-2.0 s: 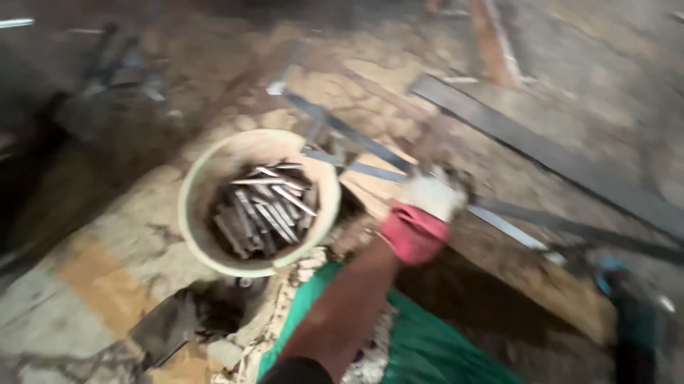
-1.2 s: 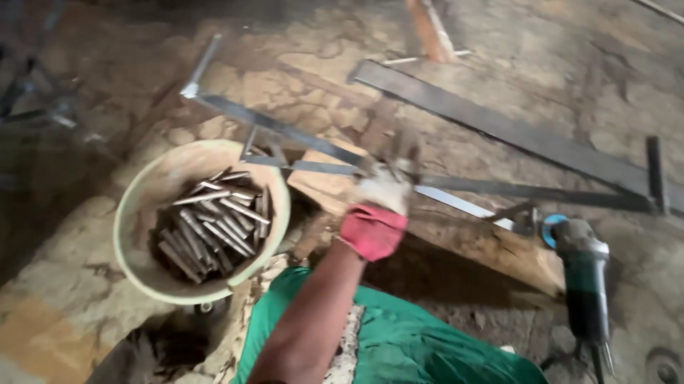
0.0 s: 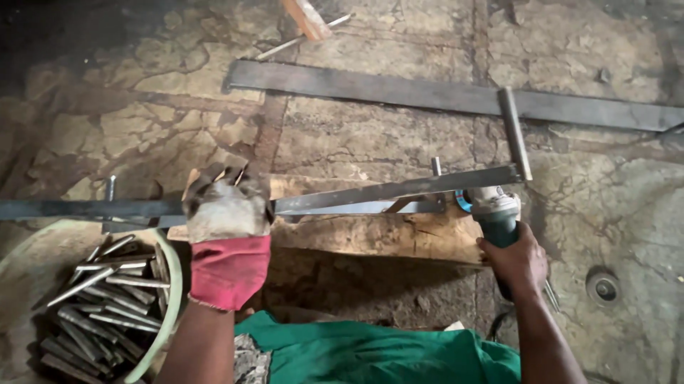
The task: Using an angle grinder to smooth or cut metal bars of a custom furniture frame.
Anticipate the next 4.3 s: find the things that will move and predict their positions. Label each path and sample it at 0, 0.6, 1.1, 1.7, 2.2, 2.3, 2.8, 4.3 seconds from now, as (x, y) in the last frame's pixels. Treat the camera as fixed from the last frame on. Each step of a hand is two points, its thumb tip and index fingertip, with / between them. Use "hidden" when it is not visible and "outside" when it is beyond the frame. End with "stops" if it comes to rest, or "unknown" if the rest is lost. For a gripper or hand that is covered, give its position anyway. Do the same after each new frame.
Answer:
crossed steel bar frame: (248, 207) (255, 204) (266, 204) (263, 207) (263, 206) (264, 209) (269, 212) (270, 208)
green angle grinder: (500, 229) (605, 231) (604, 232) (532, 223) (491, 215) (477, 221) (452, 228) (442, 226)
left hand: (270, 194)/(266, 175) (292, 221)/(289, 211) (265, 214)/(261, 207) (272, 188)/(265, 185) (222, 187)/(209, 193) (223, 190)/(211, 198) (233, 193)/(230, 208) (265, 209)/(264, 202)
right hand: (479, 240)/(514, 225) (606, 249)/(556, 222) (627, 261)/(568, 231) (556, 236)/(526, 224) (501, 237)/(534, 221) (495, 248)/(526, 225) (484, 262)/(510, 231) (477, 258)/(508, 231)

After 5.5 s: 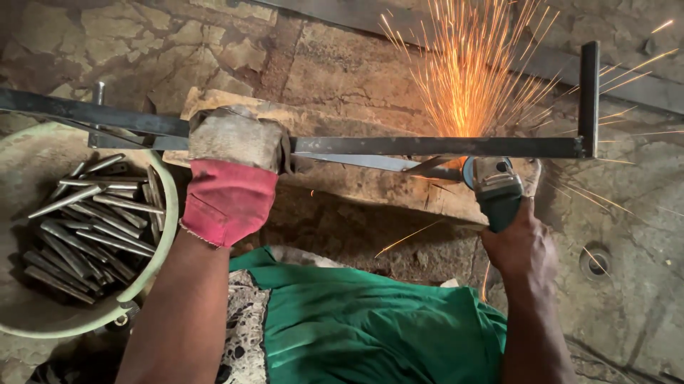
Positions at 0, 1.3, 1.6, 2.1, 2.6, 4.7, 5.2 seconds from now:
left hand: (227, 110)/(216, 115) (261, 143)/(260, 138) (264, 143)/(263, 137) (260, 148)/(257, 146) (261, 142)/(257, 141) (227, 123)/(217, 130) (213, 116)/(219, 128)
right hand: (485, 231)/(531, 189) (484, 229)/(533, 186) (481, 229)/(519, 199) (494, 231)/(528, 204) (495, 233)/(530, 200) (481, 230)/(518, 195) (486, 231)/(520, 202)

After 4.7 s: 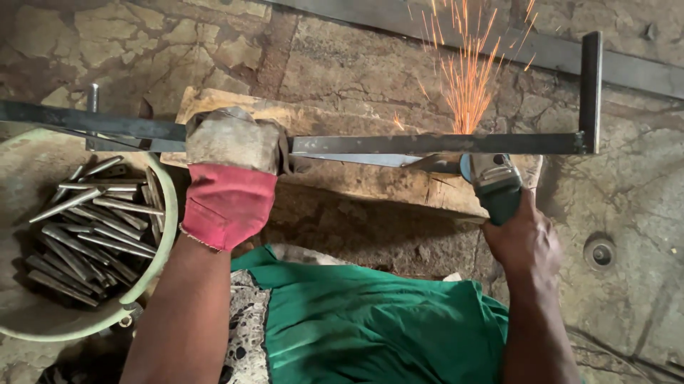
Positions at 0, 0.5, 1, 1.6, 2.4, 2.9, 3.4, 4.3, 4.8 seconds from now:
left hand: (223, 123)/(214, 130) (207, 117)/(214, 130) (209, 114)/(222, 122) (219, 118)/(219, 130) (225, 118)/(243, 132) (216, 116)/(227, 122) (219, 112)/(225, 123) (219, 108)/(216, 129) (222, 108)/(243, 114)
right hand: (487, 224)/(525, 188) (492, 225)/(527, 194) (492, 229)/(528, 196) (488, 227)/(522, 194) (487, 224)/(523, 190) (486, 223)/(519, 192) (487, 225)/(524, 192) (489, 227)/(525, 203) (485, 228)/(521, 198)

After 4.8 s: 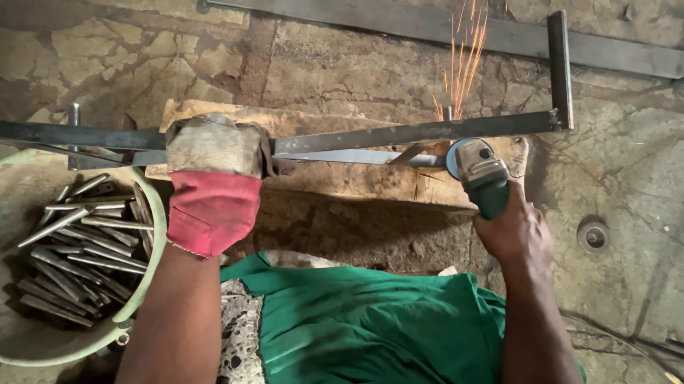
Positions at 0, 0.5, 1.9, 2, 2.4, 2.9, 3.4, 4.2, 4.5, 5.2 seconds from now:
crossed steel bar frame: (251, 146) (246, 147) (274, 147) (268, 146) (259, 151) (232, 141) (230, 140) (234, 138) (235, 138) (230, 135)
green angle grinder: (489, 193) (475, 189) (460, 180) (479, 179) (509, 187) (482, 173) stops
left hand: (192, 121)/(213, 124) (192, 128)/(189, 146) (340, 153)/(301, 100) (343, 155)/(301, 104) (352, 158)/(301, 100) (332, 151)/(301, 90) (335, 148)/(306, 87) (338, 146)/(309, 88) (330, 140)/(309, 91) (334, 145)/(306, 85)
right hand: (477, 217)/(511, 184) (461, 212)/(490, 182) (447, 205)/(477, 173) (465, 207)/(496, 174) (496, 215)/(528, 185) (475, 206)/(507, 164) (470, 203)/(506, 159) (470, 201)/(505, 157) (469, 201)/(504, 157) (469, 206)/(502, 165)

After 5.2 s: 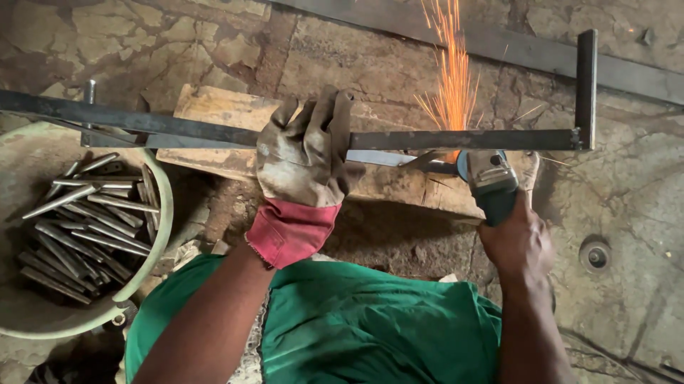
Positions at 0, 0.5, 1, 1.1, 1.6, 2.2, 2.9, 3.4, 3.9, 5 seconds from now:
green angle grinder: (496, 199) (497, 199) (496, 193) (496, 190) (500, 193) (499, 195) (497, 191) (498, 189) (507, 187) (502, 198)
right hand: (483, 227)/(518, 190) (481, 226)/(521, 189) (482, 222)/(518, 191) (482, 216)/(517, 186) (484, 216)/(519, 184) (485, 221)/(520, 188) (482, 215)/(521, 181) (485, 215)/(519, 182) (495, 220)/(531, 183) (490, 226)/(526, 188)

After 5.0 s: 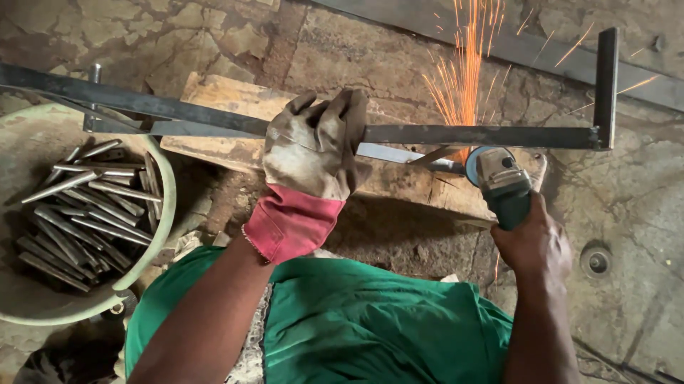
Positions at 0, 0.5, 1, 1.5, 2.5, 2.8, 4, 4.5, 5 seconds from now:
crossed steel bar frame: (276, 129) (274, 128) (275, 129) (275, 127) (276, 127) (275, 124) (275, 125) (262, 129) (249, 124)
green angle grinder: (508, 203) (509, 201) (507, 199) (502, 190) (501, 190) (503, 189) (510, 192) (549, 204) (544, 207)
left hand: (367, 162)/(355, 92) (368, 158)/(349, 90) (367, 159)/(355, 91) (369, 158)/(353, 88) (366, 158)/(347, 87) (370, 156)/(346, 84) (366, 156)/(345, 88) (336, 123)/(326, 86) (320, 132)/(310, 83)
right hand: (494, 230)/(532, 194) (496, 229)/(532, 193) (495, 228)/(532, 191) (489, 220)/(527, 180) (491, 215)/(527, 177) (492, 218)/(528, 179) (499, 220)/(534, 186) (536, 198)/(528, 195) (546, 206)/(529, 195)

